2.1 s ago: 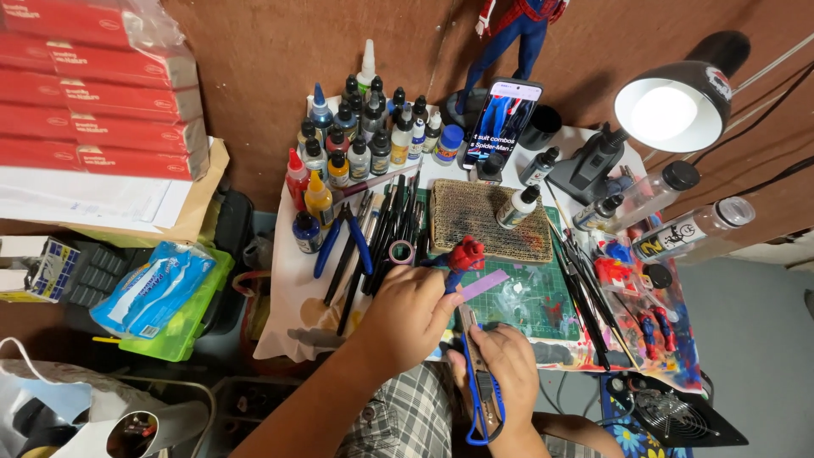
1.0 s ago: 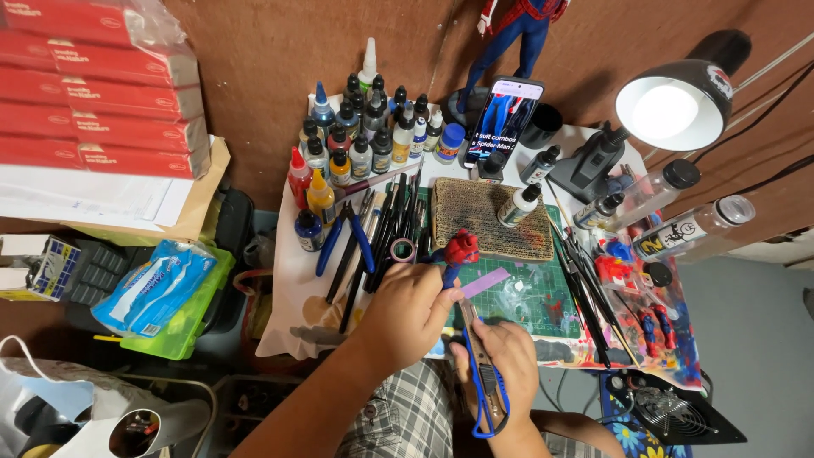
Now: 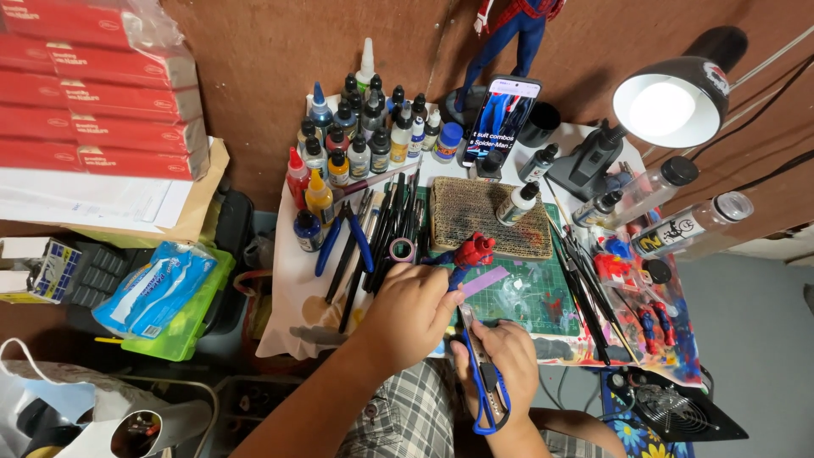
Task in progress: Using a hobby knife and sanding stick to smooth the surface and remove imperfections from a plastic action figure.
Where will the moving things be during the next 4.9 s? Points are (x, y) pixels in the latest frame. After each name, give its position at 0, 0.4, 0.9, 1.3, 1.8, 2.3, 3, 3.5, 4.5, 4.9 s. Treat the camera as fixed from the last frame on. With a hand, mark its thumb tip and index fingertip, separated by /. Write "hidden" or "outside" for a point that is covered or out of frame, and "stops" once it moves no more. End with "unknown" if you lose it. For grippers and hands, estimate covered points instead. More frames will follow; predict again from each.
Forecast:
small red and blue Spider-Man action figure: (464, 262) (459, 260) (447, 257) (419, 251) (474, 305) outside (533, 369) (508, 382) (523, 407) (533, 415)
blue utility knife: (485, 374) (484, 375) (485, 374) (519, 385) (638, 440) outside outside outside outside outside
left hand: (457, 294)/(442, 303) (454, 291)/(440, 304) (445, 288)/(455, 293) (436, 282)/(455, 288) (496, 361)/(516, 385) outside (528, 398)/(539, 390) (549, 426)/(561, 415) (582, 455)/(584, 457) outside
right hand: (456, 345)/(473, 327) (454, 346)/(474, 325) (454, 347)/(474, 325) (490, 361)/(506, 335) (604, 401)/(628, 385) outside/(644, 451) (564, 439)/(610, 432) outside outside outside

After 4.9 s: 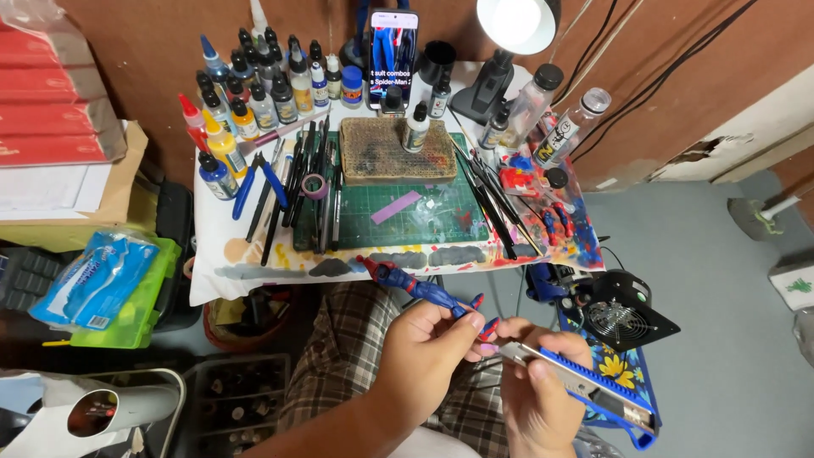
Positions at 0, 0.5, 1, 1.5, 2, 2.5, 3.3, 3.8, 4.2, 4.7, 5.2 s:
blue utility knife: (582, 387) (580, 378) (577, 377) (582, 386) (581, 401) (581, 401) (581, 401) (580, 401) (557, 407) (533, 409) (531, 410)
right hand: (535, 365)/(541, 343) (529, 349)/(536, 333) (528, 351)/(536, 335) (522, 354)/(538, 338) (518, 357)/(536, 345) (518, 358)/(539, 347) (518, 356)/(538, 345) (517, 357)/(536, 346) (508, 357)/(530, 352) (497, 356)/(520, 360) (499, 355)/(520, 362)

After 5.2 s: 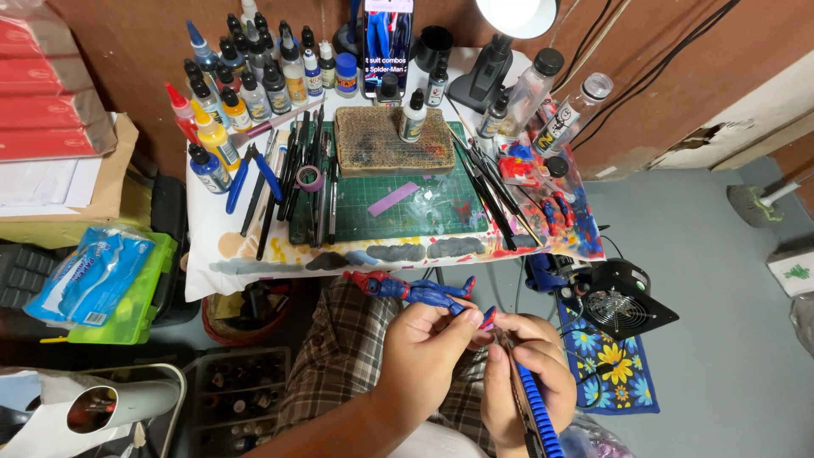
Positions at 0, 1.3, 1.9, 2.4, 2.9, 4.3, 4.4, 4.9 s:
small red and blue Spider-Man action figure: (415, 293) (391, 288) (404, 302) (404, 307) (407, 313) (408, 306) (404, 307) (327, 295)
blue utility knife: (530, 402) (465, 435) (538, 381) (523, 380) (520, 379) (493, 373) (490, 374) (525, 336)
left hand: (476, 315)/(477, 315) (440, 307)/(447, 311) (464, 326)/(473, 326) (466, 330)/(470, 323) (466, 329)/(473, 323) (462, 318)/(467, 312) (457, 319)/(463, 315) (358, 308)/(364, 301)
right hand: (498, 347)/(519, 354) (432, 426)/(441, 420) (491, 351)/(528, 321) (480, 348)/(517, 322) (479, 342)/(517, 318) (473, 337)/(514, 327) (472, 339)/(510, 327) (477, 310)/(474, 293)

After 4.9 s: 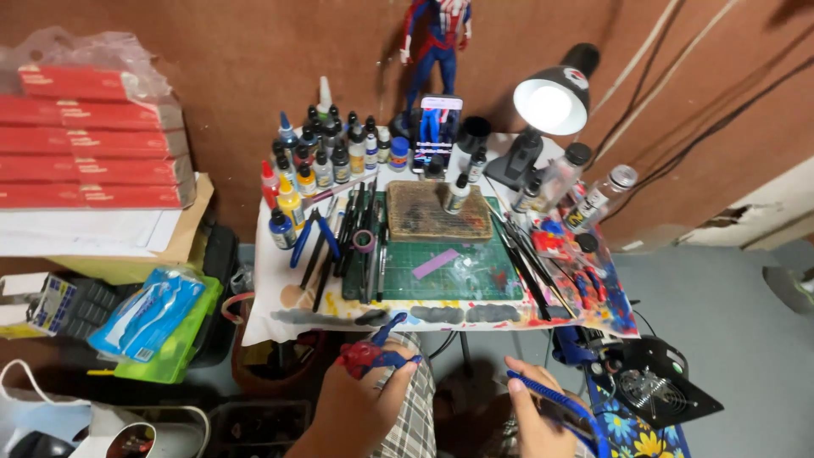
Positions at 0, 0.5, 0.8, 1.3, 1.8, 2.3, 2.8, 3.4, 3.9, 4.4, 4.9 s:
small red and blue Spider-Man action figure: (376, 354) (354, 267) (377, 237) (398, 241) (405, 243) (406, 243) (408, 244) (412, 244) (406, 240) (414, 242) (385, 223)
blue utility knife: (562, 411) (454, 342) (422, 320) (420, 315) (421, 318) (420, 320) (420, 319) (417, 318) (421, 319) stops
left hand: (403, 368)/(410, 361) (381, 284)/(390, 290) (402, 254)/(408, 255) (413, 257)/(417, 257) (417, 260)/(418, 257) (417, 260)/(418, 260) (418, 261)/(414, 268) (420, 263)/(410, 273) (417, 261)/(395, 278) (421, 262)/(404, 277) (402, 244)/(411, 249)
right hand: (514, 380)/(511, 363) (442, 333)/(445, 312) (424, 316)/(414, 297) stops

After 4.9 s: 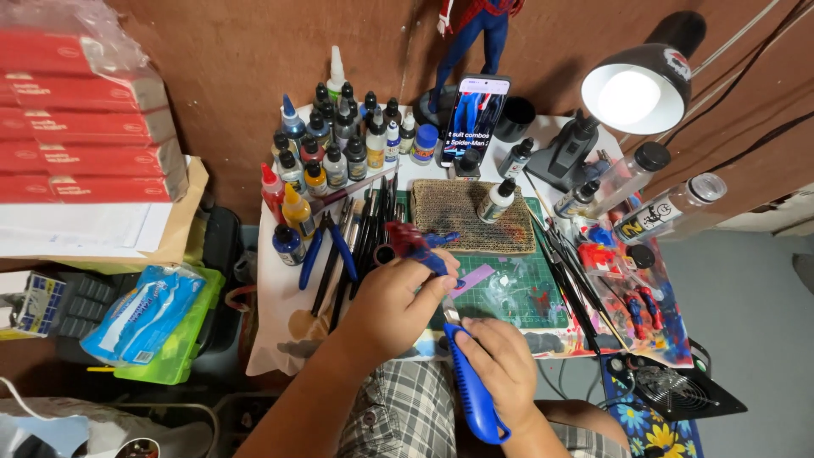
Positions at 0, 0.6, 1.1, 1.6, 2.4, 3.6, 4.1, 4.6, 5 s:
small red and blue Spider-Man action figure: (420, 248) (448, 310) (492, 361) (489, 363) (458, 361) (496, 384) (477, 355) (479, 357) (485, 356)
blue utility knife: (472, 382) (635, 449) outside outside (581, 312) (552, 271) stops
left hand: (443, 278)/(452, 282) (493, 346)/(501, 351) (528, 404)/(550, 411) (520, 408)/(536, 417) (488, 399)/(498, 401) (526, 413)/(529, 404) (522, 397)/(515, 425) (527, 404)/(523, 425) (530, 403)/(515, 431)
right hand: (464, 353)/(460, 334) (603, 445)/(627, 412) outside outside (573, 300)/(575, 280) (536, 402)/(530, 405) (541, 413)/(536, 421) (539, 419)/(535, 431) (536, 417)/(536, 432)

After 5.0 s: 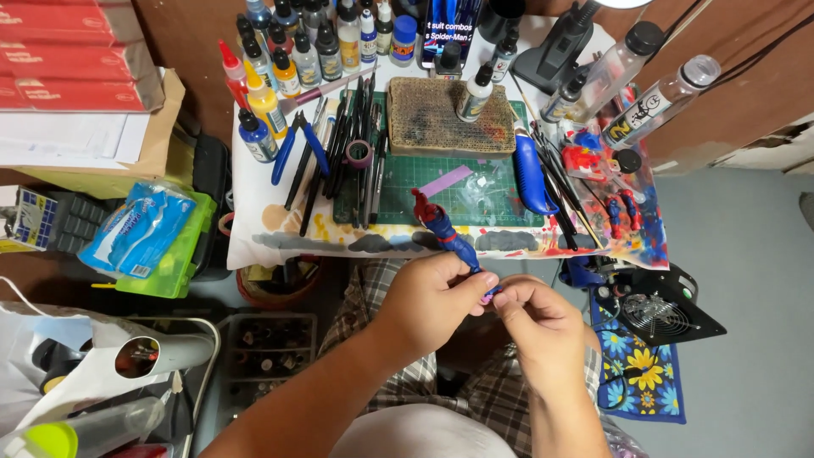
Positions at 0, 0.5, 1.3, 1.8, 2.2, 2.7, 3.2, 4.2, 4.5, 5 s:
left hand: (491, 278)/(475, 303) (491, 277)/(474, 305) (492, 279)/(471, 305) (492, 280)/(465, 306) (490, 279)/(460, 305) (490, 278)/(467, 305) (490, 279)/(468, 306) (490, 280)/(456, 305) stops

